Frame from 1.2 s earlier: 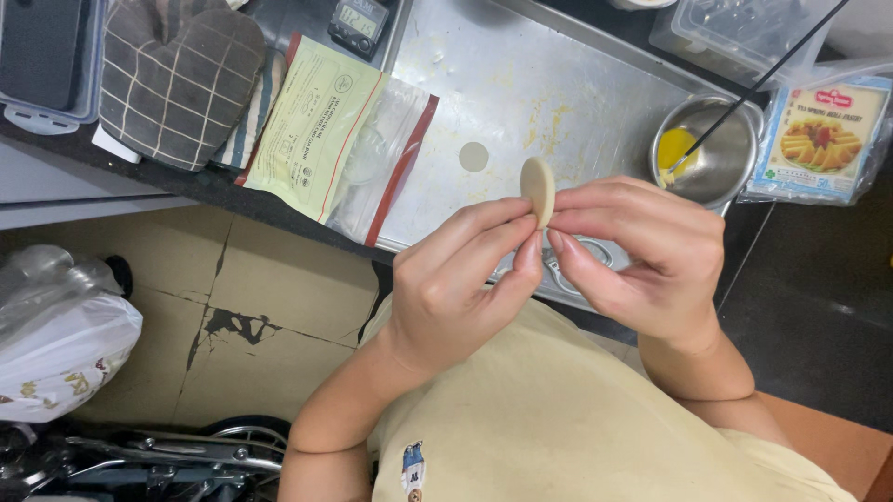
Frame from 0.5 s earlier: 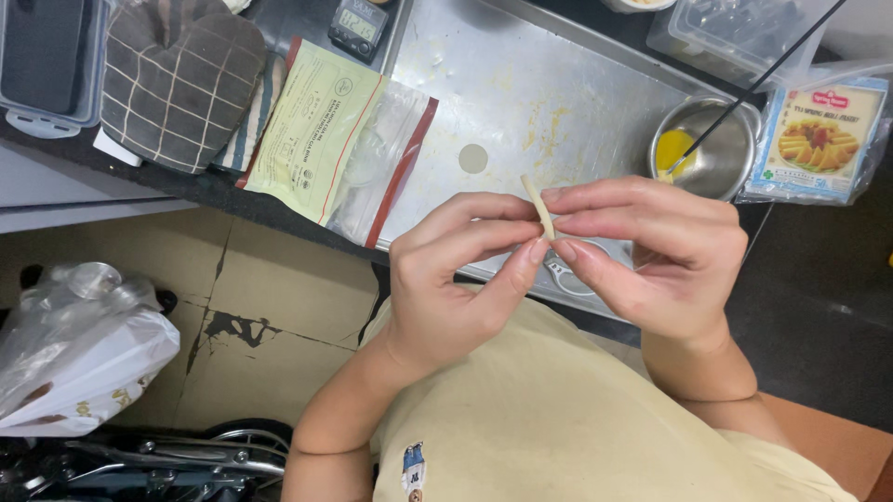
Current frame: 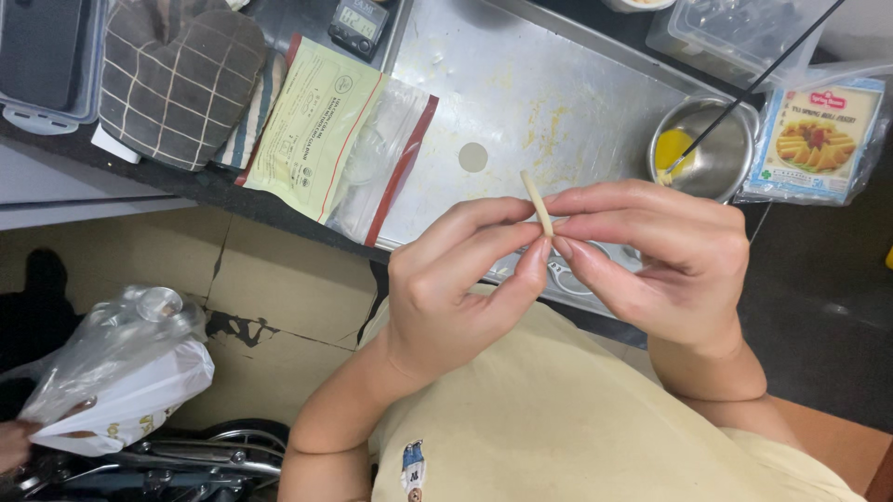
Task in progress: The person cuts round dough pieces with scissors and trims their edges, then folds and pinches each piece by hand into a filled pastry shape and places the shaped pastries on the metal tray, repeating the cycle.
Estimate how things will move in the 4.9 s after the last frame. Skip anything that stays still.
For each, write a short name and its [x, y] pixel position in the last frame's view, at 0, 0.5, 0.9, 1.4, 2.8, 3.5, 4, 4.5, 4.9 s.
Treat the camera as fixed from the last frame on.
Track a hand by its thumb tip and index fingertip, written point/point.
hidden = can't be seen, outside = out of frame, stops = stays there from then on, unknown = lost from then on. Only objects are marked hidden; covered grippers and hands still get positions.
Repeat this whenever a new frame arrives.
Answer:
stack of round dough wrappers: [537, 204] [539, 208] [538, 211] [539, 212] [545, 206] [536, 194] [535, 187] [525, 189] [521, 188]
thin round dough wrapper: hidden hidden hidden hidden hidden [555, 207] [548, 196] [543, 186] [561, 167]
left hand: [540, 246]/[532, 221] [539, 249]/[538, 227] [541, 252]/[538, 231] [543, 252]/[537, 236] [535, 232]/[535, 211] [531, 221]/[518, 208] [538, 207]/[531, 202] [531, 196]/[519, 180] [519, 189]/[514, 171]
right hand: [567, 243]/[561, 219] [565, 248]/[565, 224] [565, 246]/[568, 225] [563, 246]/[569, 227] [567, 244]/[575, 211] [566, 211]/[573, 199] [553, 207]/[561, 196] [547, 216]/[560, 181] [577, 181]/[574, 174]

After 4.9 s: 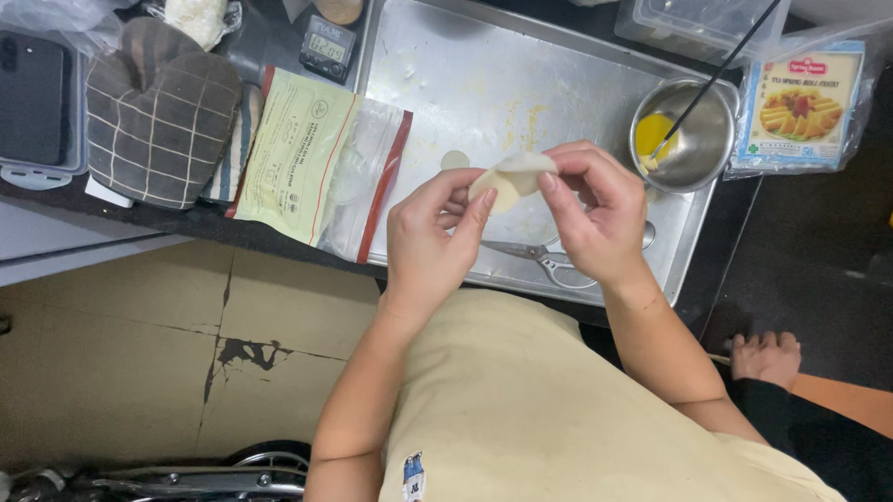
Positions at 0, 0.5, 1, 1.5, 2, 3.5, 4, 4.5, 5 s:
stack of round dough wrappers: [491, 191] [482, 197] [410, 212] [432, 212] [455, 207] [447, 189] [480, 215] [486, 225] [488, 230]
thin round dough wrapper: [526, 167] [526, 159] [537, 146] hidden hidden [438, 141] stops
left hand: [489, 193]/[483, 175] [480, 195]/[480, 180] [404, 207]/[405, 200] [428, 211]/[427, 204] [447, 211]/[456, 207] [442, 210]/[441, 191] [488, 243]/[483, 227] [502, 254]/[493, 240] [503, 260]/[497, 245]
right hand: [544, 179]/[541, 172] [525, 166]/[529, 156] [531, 162]/[541, 143] [529, 87]/[559, 47] [521, 89]/[547, 55] [471, 223]/[472, 204] [516, 242]/[505, 229] [523, 252]/[515, 239] [523, 258]/[518, 244]

